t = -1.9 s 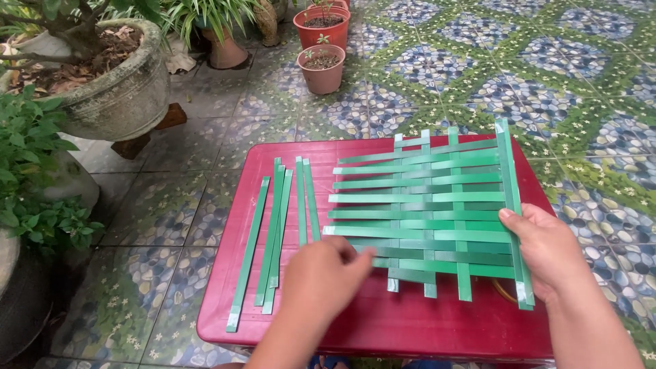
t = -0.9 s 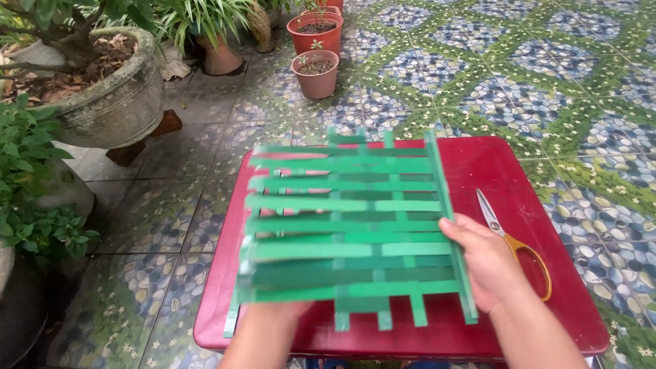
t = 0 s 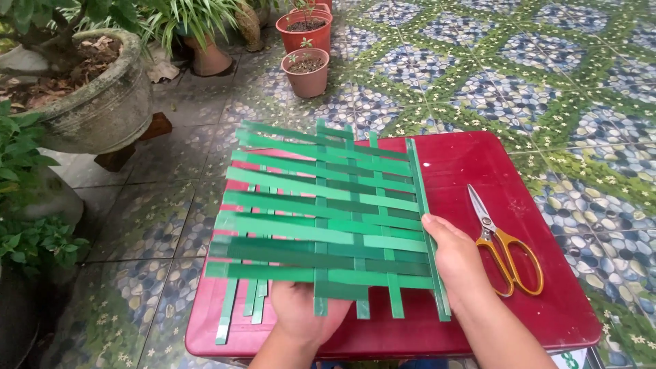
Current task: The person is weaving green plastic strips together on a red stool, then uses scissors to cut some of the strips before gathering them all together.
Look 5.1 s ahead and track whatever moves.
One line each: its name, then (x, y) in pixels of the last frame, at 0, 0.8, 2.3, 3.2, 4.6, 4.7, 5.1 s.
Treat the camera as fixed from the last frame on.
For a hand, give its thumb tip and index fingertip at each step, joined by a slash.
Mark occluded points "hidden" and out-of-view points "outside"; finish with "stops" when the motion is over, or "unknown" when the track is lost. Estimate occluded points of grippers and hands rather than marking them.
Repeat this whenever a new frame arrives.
woven bunch of green plastic strips: (326, 217) (325, 206) (238, 216) (289, 147) (329, 183) (317, 196) (298, 204)
thick taped green strip: (426, 225) (431, 221) (467, 232) (487, 242) (475, 231) (468, 240) (456, 244)
rectangular green strip frame: (338, 217) (328, 204) (249, 215) (289, 151) (327, 183) (318, 196) (306, 204)
dark green plastic strip: (328, 141) (363, 140) (363, 162) (377, 202) (313, 293) stops
green plastic strip: (384, 223) (374, 211) (300, 232) (332, 133) (382, 181) (370, 193) (359, 215)
left hand: (312, 305)/(338, 275) (328, 245)/(350, 246) (218, 254)/(244, 268) (291, 180)/(309, 170) (323, 230)/(346, 241) (317, 234)/(341, 244) (292, 268)/(309, 242)
right hand: (426, 218)/(426, 215) (433, 212)/(423, 213) (468, 217)/(466, 215) (477, 224)/(468, 222) (459, 215)/(449, 211) (454, 222)/(448, 218) (432, 218)/(427, 221)

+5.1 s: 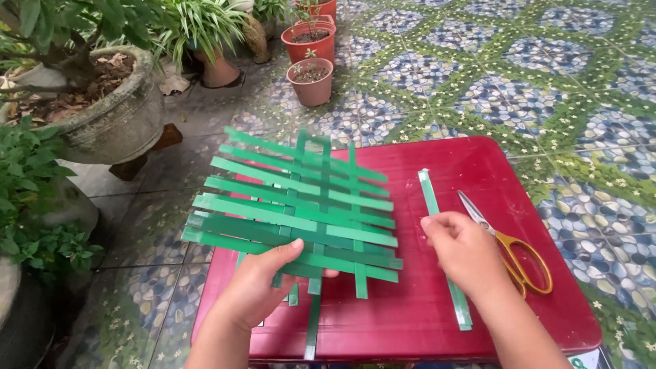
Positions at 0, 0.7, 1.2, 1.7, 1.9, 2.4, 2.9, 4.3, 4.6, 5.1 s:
woven bunch of green plastic strips: (297, 210) (288, 198) (251, 194) (233, 188) (234, 187) (267, 191) (252, 179) (292, 184) (286, 183) (274, 180)
thick taped green strip: (443, 246) (401, 247) stops
rectangular green strip frame: (305, 210) (305, 198) (267, 195) (248, 189) (248, 187) (281, 189) (265, 187) (301, 194) (293, 197) (281, 195)
dark green plastic strip: hidden (268, 237) (400, 235) (430, 209) (387, 227) (296, 289) stops
green plastic strip: hidden (273, 251) (236, 246) (222, 240) (225, 240) (250, 247) (394, 221) (327, 298) stops
dark green plastic strip: hidden hidden hidden hidden hidden (243, 226) (231, 223) (303, 232) (387, 228) (389, 248)
green plastic strip: (357, 220) (350, 202) (314, 197) (296, 182) (298, 181) (331, 189) (315, 183) (351, 201) (343, 202) (332, 197)
left hand: (293, 273)/(309, 247) (296, 242)/(318, 249) (260, 234)/(278, 238) (246, 225)/(266, 229) (248, 225)/(267, 228) (273, 232)/(299, 237) (261, 228)/(269, 235) (285, 238)/(296, 250) (276, 236)/(292, 227) (271, 232)/(275, 228)
right hand: (428, 222)/(424, 225) (392, 250)/(394, 234) (502, 227)/(496, 225) (532, 215)/(531, 207) (474, 247)/(471, 244) (386, 251)/(375, 248) (496, 212)/(493, 214) (427, 236)/(426, 240) (498, 216)/(501, 224) (470, 265)/(468, 285)

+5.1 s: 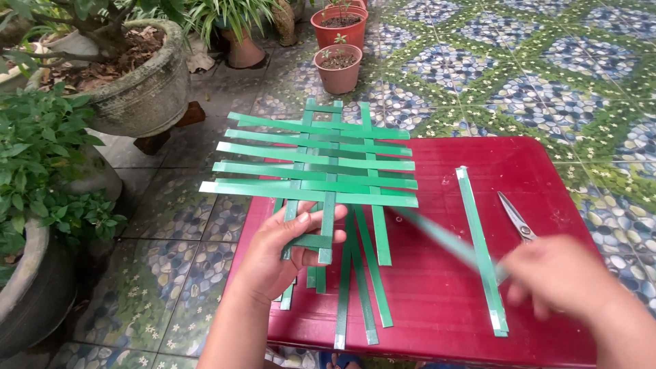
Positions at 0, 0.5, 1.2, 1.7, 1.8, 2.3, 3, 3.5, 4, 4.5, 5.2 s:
woven bunch of green plastic strips: (316, 162) (346, 177) (342, 203) (330, 192) (331, 194) (332, 206) (343, 219) (340, 216) (351, 214) (357, 208) (361, 206)
rectangular green strip frame: (315, 179) (343, 190) (337, 213) (330, 206) (331, 210) (333, 221) (347, 250) (350, 241) (350, 241) (367, 234) (374, 230)
dark green plastic strip: (446, 241) (419, 264) (419, 264) (419, 264) (419, 264) (419, 264) (419, 264) (419, 264) (419, 264) hidden hidden
green plastic strip: (374, 184) (407, 207) (396, 224) (390, 210) (391, 213) (415, 229) (443, 227) (441, 226) (454, 222) stops
left hand: (310, 215)/(312, 212) (328, 230)/(335, 228) (338, 229)/(353, 243) (339, 228)/(322, 256) (341, 229)/(318, 259) (342, 235)/(339, 251) (347, 246)/(328, 273) (287, 220)/(274, 202) (315, 233)/(309, 210) (321, 234)/(329, 219) (319, 226)/(324, 208)
right hand: (510, 267)/(506, 288) (441, 231)/(440, 241) (430, 241)/(434, 250) (396, 263)/(397, 282) (391, 268)/(389, 284) (420, 272)/(436, 293) (444, 250)/(456, 276) (443, 249)/(447, 269) (374, 277)/(399, 265) (381, 279)/(403, 251) (401, 267)/(413, 269)

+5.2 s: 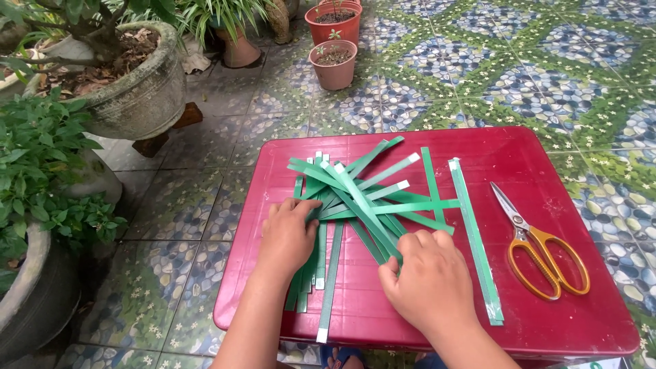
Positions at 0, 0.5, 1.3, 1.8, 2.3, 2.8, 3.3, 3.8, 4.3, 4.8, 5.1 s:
woven bunch of green plastic strips: (354, 200) (354, 204) (350, 205) (360, 214) (358, 215) (363, 214) (368, 219) (382, 222) stops
rectangular green strip frame: (367, 223) (372, 222) (360, 224) (365, 228) (363, 232) (373, 229) (388, 227) (410, 222) (414, 223) (417, 227) (424, 226)
left hand: (313, 221)/(318, 203) (322, 218)/(319, 199) (325, 213)/(302, 182) (334, 223)/(327, 187) (333, 224)/(330, 198) (333, 223)/(326, 198) (317, 218)/(314, 195) (308, 216)/(312, 203) (316, 216)/(313, 201) (317, 212)/(310, 217) (298, 209)/(296, 205)
right hand: (394, 259)/(406, 261) (396, 259)/(409, 265) (396, 267)/(405, 261) (392, 274)/(408, 267) (377, 286)/(403, 242) (417, 264)/(419, 251) (446, 253)/(445, 242) (471, 240)/(473, 232) (484, 238)/(480, 232) (483, 245)/(481, 237) (490, 244)/(489, 237)

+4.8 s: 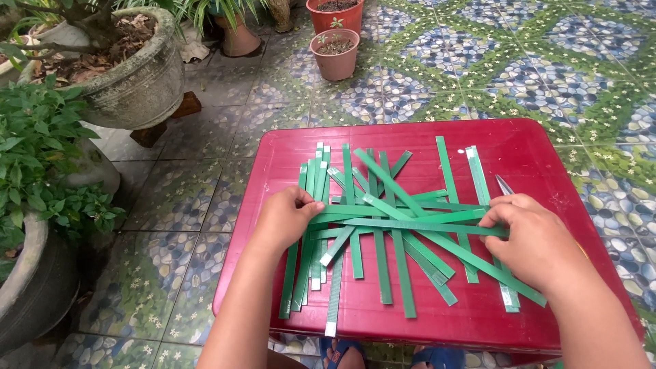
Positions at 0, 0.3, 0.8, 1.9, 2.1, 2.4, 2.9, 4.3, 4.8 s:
rectangular green strip frame: (420, 220) (427, 219) (458, 219) (483, 223) (481, 227) (473, 228) (475, 233) (575, 236) (530, 215)
left hand: (318, 204)/(311, 209) (299, 201)/(297, 197) (272, 202)/(278, 196) (264, 201)/(271, 197) (269, 199)/(282, 195) (393, 237)/(386, 178) (400, 261)/(393, 206) (387, 223)/(395, 209) (385, 224)/(391, 215)
right hand: (488, 240)/(485, 231) (495, 239)/(493, 231) (533, 237)/(527, 229) (564, 236)/(557, 219) (564, 243)/(550, 203) (564, 245)/(533, 191) (577, 247)/(539, 209) outside unknown

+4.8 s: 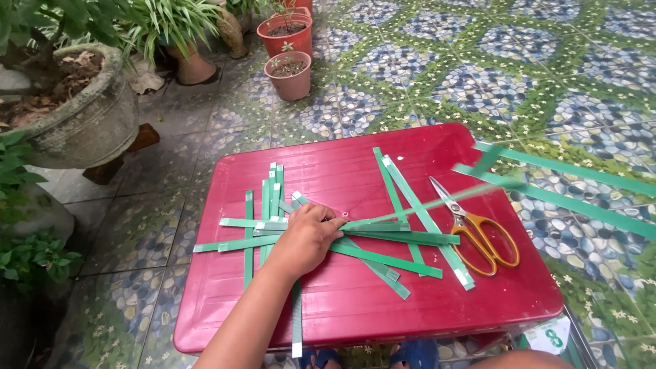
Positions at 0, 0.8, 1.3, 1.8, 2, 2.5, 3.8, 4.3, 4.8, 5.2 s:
woven bunch of green plastic strips: (343, 236) (328, 238) (347, 230) (333, 234) (317, 235) (327, 220) (334, 246) (320, 231) (330, 231) (334, 226)
rectangular green strip frame: (465, 208) (389, 184) (298, 202) (179, 209) (177, 210) (221, 230) stops
bunch of spare green strips: (266, 210) (266, 210) (266, 210) (266, 210) (261, 257) (301, 248) hidden hidden hidden hidden
left hand: (341, 234)/(346, 224) (307, 225)/(319, 216) (302, 217)/(308, 201) (163, 222)/(170, 217) (157, 225)/(170, 222) (205, 235)/(201, 234) (350, 210)/(283, 200) (309, 206)/(284, 194) (313, 203)/(290, 192) (319, 208)/(310, 201)

